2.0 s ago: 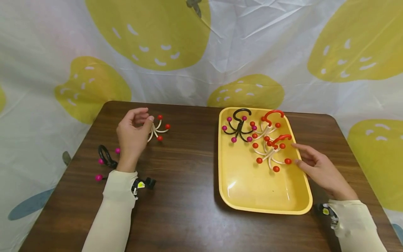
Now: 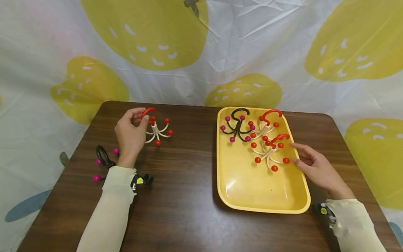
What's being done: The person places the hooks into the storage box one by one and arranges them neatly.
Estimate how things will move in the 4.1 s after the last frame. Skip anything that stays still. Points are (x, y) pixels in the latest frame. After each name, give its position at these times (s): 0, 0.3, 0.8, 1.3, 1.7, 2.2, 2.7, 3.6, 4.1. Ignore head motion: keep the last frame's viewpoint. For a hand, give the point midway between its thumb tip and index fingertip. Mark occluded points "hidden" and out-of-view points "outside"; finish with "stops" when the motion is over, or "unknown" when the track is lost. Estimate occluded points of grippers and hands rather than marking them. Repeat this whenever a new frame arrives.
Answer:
white and red multi-prong hook: (155, 129) (157, 130) (165, 131) (178, 134) (193, 138) (213, 139) (229, 141) (243, 147) (245, 149)
left hand: (151, 113) (153, 113) (161, 113) (175, 114) (191, 117) (212, 118) (231, 121) (246, 130) (249, 132)

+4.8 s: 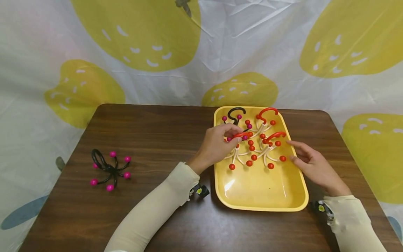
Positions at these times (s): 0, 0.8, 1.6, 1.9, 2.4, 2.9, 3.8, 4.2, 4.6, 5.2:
left hand: (241, 135) (239, 134) (221, 130) (213, 129) (194, 130) (174, 129) (124, 129) (100, 138) (105, 147) (106, 150)

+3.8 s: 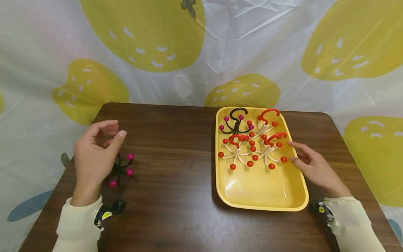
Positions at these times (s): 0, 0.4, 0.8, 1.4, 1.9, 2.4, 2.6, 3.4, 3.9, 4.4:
black and pink multi-prong hook: (117, 167) (117, 167) (117, 167) (116, 165) (116, 165) (119, 164) (123, 163) (135, 162) (145, 159) (161, 155)
left hand: (129, 127) (105, 135) (110, 144) (110, 147) (110, 146) (113, 145) (118, 144) (134, 140) (145, 138) (163, 135)

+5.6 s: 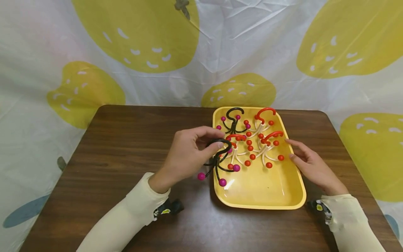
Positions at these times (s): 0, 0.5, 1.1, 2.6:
black and pink multi-prong hook: (216, 160) (240, 168) (258, 173) (270, 181)
left hand: (225, 140) (252, 149) (272, 153) (284, 166)

